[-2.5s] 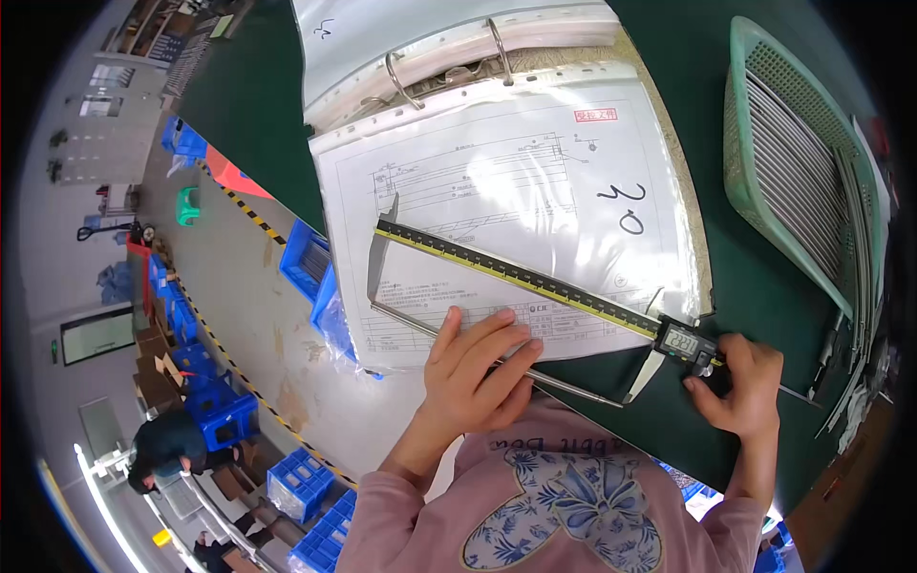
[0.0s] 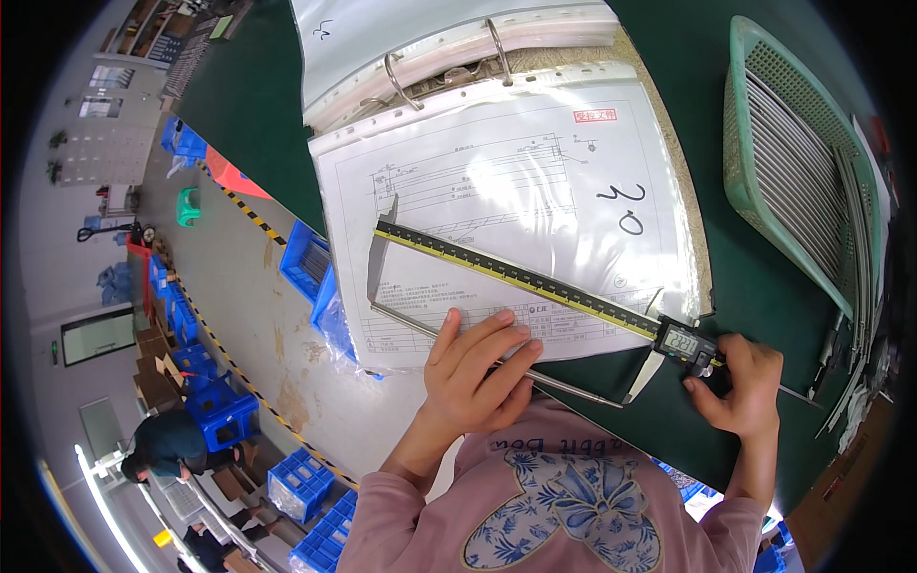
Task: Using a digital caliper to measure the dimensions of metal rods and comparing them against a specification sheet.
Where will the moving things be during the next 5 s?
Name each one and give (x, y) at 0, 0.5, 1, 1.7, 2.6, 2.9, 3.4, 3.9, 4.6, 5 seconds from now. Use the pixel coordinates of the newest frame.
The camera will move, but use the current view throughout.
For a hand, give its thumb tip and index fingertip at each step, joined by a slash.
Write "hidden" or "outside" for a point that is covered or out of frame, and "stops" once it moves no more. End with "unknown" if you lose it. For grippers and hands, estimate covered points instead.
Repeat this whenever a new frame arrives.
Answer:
large digital caliper with black and yellow scale: hidden (552, 290) (551, 289) (556, 301) (635, 327) (578, 302) (575, 297) (598, 292) (568, 265) (568, 266)
long steel rod: hidden hidden (494, 361) (489, 365) (736, 325) (859, 263) hidden hidden hidden hidden
long steel rod: hidden hidden hidden hidden hidden hidden hidden hidden (554, 342) (516, 344)

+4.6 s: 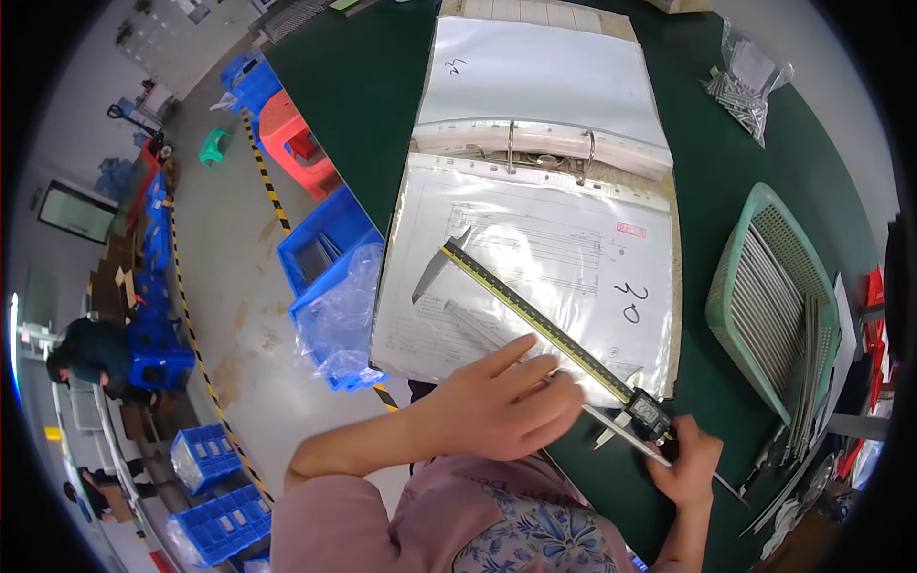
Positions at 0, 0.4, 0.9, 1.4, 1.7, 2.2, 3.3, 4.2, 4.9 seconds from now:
large digital caliper with black and yellow scale: (559, 340) (559, 341) (566, 335) (571, 335) (575, 330) (575, 328) (552, 339) (555, 340) (554, 349)
long steel rod: (553, 382) (511, 383) (513, 381) (504, 375) (504, 378) (505, 374) (488, 380) hidden (487, 382)
left hand: (562, 401)/(575, 394) (510, 390)/(525, 382) (514, 387)/(522, 380) (503, 385)/(517, 375) (502, 388)/(516, 377) (503, 385)/(515, 375) (467, 370)/(492, 364) unknown
right hand: (648, 444)/(673, 432) (644, 447)/(670, 434) (652, 447)/(674, 433) (654, 445)/(676, 433) (659, 441)/(678, 433) (658, 440)/(678, 431) (642, 448)/(670, 432) (636, 448)/(669, 439) (631, 451)/(666, 442)

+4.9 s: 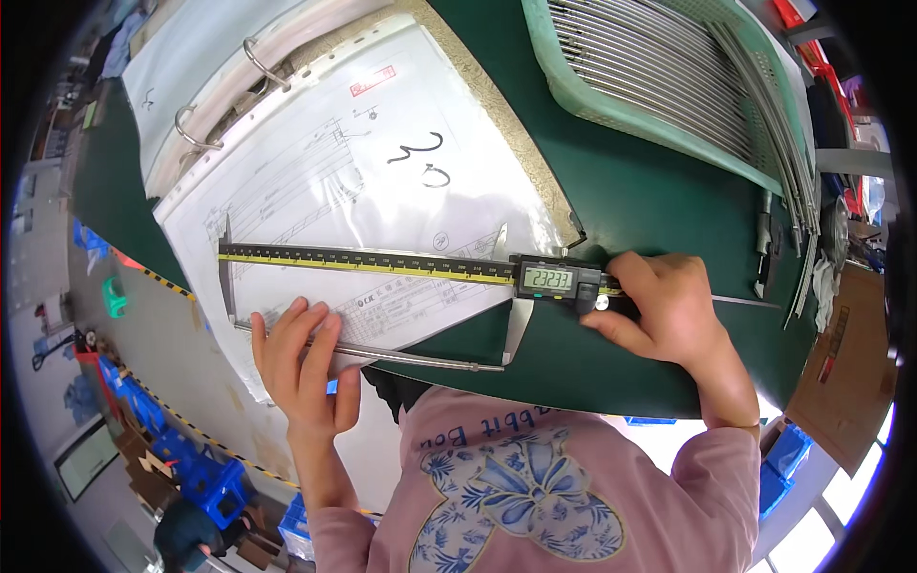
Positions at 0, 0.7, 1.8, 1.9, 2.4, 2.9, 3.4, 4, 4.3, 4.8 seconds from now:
large digital caliper with black and yellow scale: (415, 265) (421, 255) (444, 276) (430, 271) (413, 268) (410, 266) (422, 262) (428, 218) (438, 207) (445, 204)
long steel rod: (365, 352) (372, 348) (786, 191) (808, 179) hidden hidden hidden hidden hidden hidden
long steel rod: hidden hidden hidden hidden hidden hidden (640, 12) (408, 337) (393, 325) (388, 320)
left hand: (345, 361)/(334, 318) (400, 360)/(389, 325) (771, 228)/(797, 236) (791, 193)/(812, 202) (713, 57)/(730, 62) (616, 33)/(617, 28) (646, 42)/(649, 35) (399, 335)/(396, 324) (379, 334)/(377, 316) (377, 328)/(375, 315)
right hand: (585, 321)/(627, 286) (601, 311)/(630, 281) (556, 307)/(577, 273) (544, 309)/(569, 278) (543, 310)/(572, 282) (544, 308)/(573, 281) (555, 306)/(590, 282) (612, 281)/(620, 247) (619, 272)/(624, 244) (620, 274)/(628, 240)

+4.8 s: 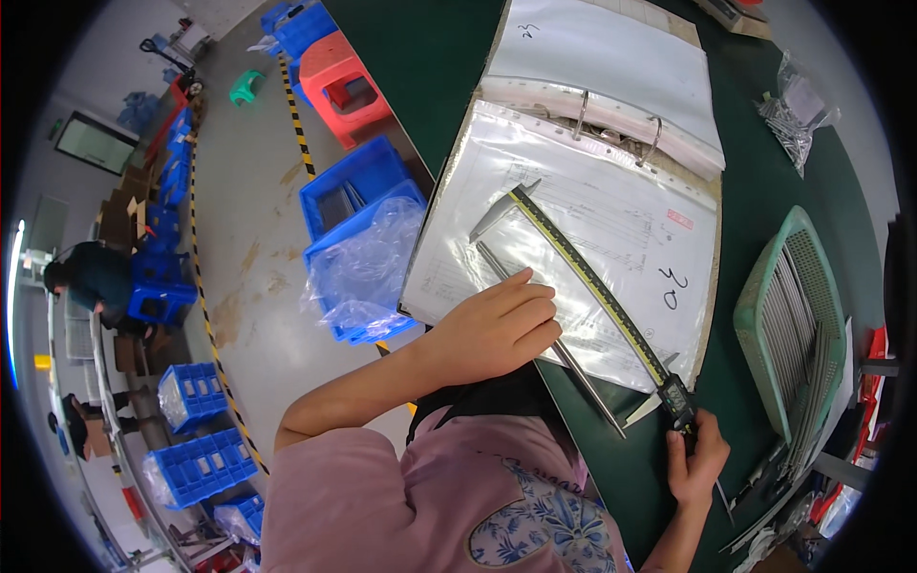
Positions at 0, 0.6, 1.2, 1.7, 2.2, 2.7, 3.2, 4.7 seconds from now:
large digital caliper with black and yellow scale: (612, 307) (612, 312) (594, 318) (592, 317) (591, 320) (594, 328) (611, 331) (619, 334)
long steel rod: (553, 341) (545, 346) (501, 343) (496, 345) (488, 343) (482, 343) (498, 383) (775, 368)
left hand: (536, 339)/(550, 330) (526, 342)/(543, 335) (493, 320)/(523, 315) (488, 318)/(521, 315) (489, 311)/(517, 310) (490, 329)/(523, 323) (552, 396)/(570, 402) (784, 270)/(789, 275)
right hand: (671, 433)/(690, 416) (673, 440)/(690, 425) (663, 441)/(686, 424) (659, 445)/(684, 425) (652, 439)/(679, 428) (647, 445)/(676, 430) (648, 429)/(669, 427) (633, 419)/(654, 414)

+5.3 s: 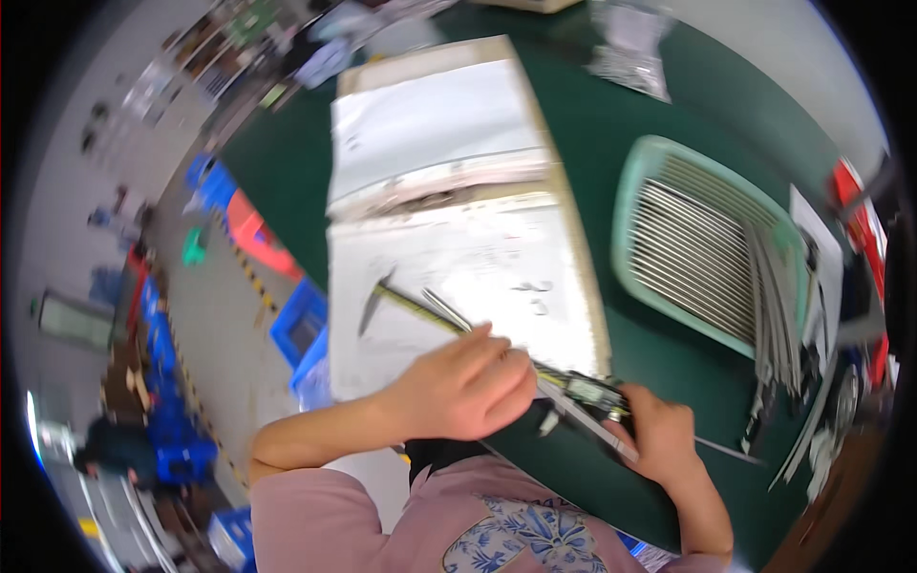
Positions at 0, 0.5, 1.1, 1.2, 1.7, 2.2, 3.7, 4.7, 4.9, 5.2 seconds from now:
large digital caliper with black and yellow scale: (509, 355) (529, 332) (536, 335) (535, 336) (506, 344) (497, 341) (507, 351) (506, 355) (505, 358) (515, 365)
long steel rod: (527, 375) (468, 384) (464, 386) (465, 383) (441, 389) (437, 391) (436, 405) (449, 410) stops
left hand: (511, 371)/(526, 362) (460, 391)/(463, 379) (458, 394)/(461, 382) (455, 393)/(460, 381) (417, 388)/(429, 375) (404, 385)/(418, 371) (415, 400)/(426, 393) (441, 408)/(450, 402) (433, 411)/(448, 400) (443, 411)/(454, 402)
right hand: (609, 425)/(626, 399) (641, 411)/(648, 394) (645, 416)/(654, 397) (644, 416)/(655, 397) (629, 422)/(637, 392) (613, 419)/(635, 393) (619, 425)/(638, 407) (631, 423)/(646, 410) (630, 424)/(646, 413) (637, 426)/(657, 416)

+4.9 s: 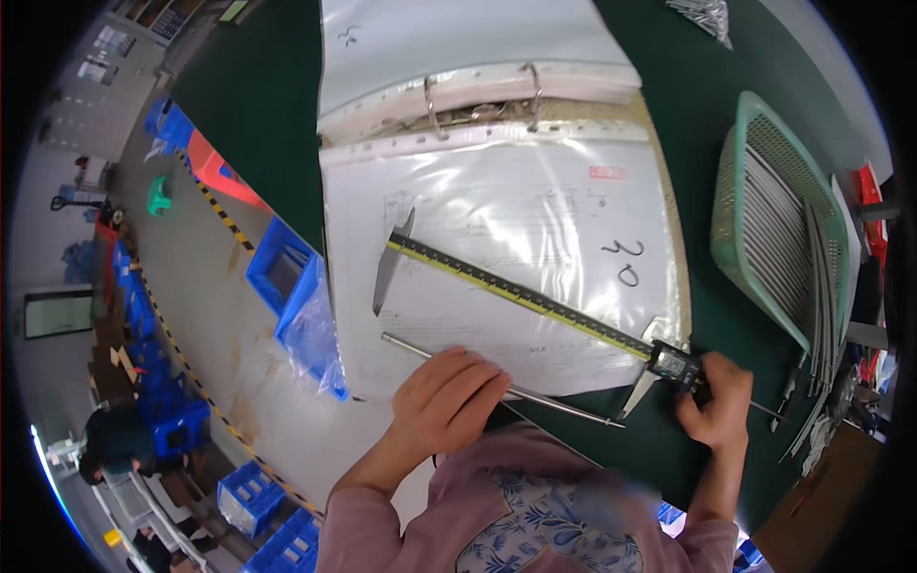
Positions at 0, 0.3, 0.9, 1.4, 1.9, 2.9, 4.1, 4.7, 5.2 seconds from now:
large digital caliper with black and yellow scale: (547, 307) (557, 313) (582, 313) (592, 307) (591, 305) (594, 297) (565, 296) (559, 289) (559, 289)
left hand: (480, 388)/(502, 377) (492, 388)/(509, 380) (504, 390)/(516, 377) (506, 389)/(516, 377) (509, 388)/(516, 374) (518, 385)/(527, 372) (518, 389)/(518, 376) stops
right hand: (684, 393)/(700, 384) (690, 395)/(709, 387) (702, 402)/(721, 395) (706, 408)/(719, 399) (703, 405)/(716, 400) (701, 406)/(713, 396) (677, 397)/(707, 376) (673, 384)/(702, 372) (679, 384)/(696, 365)

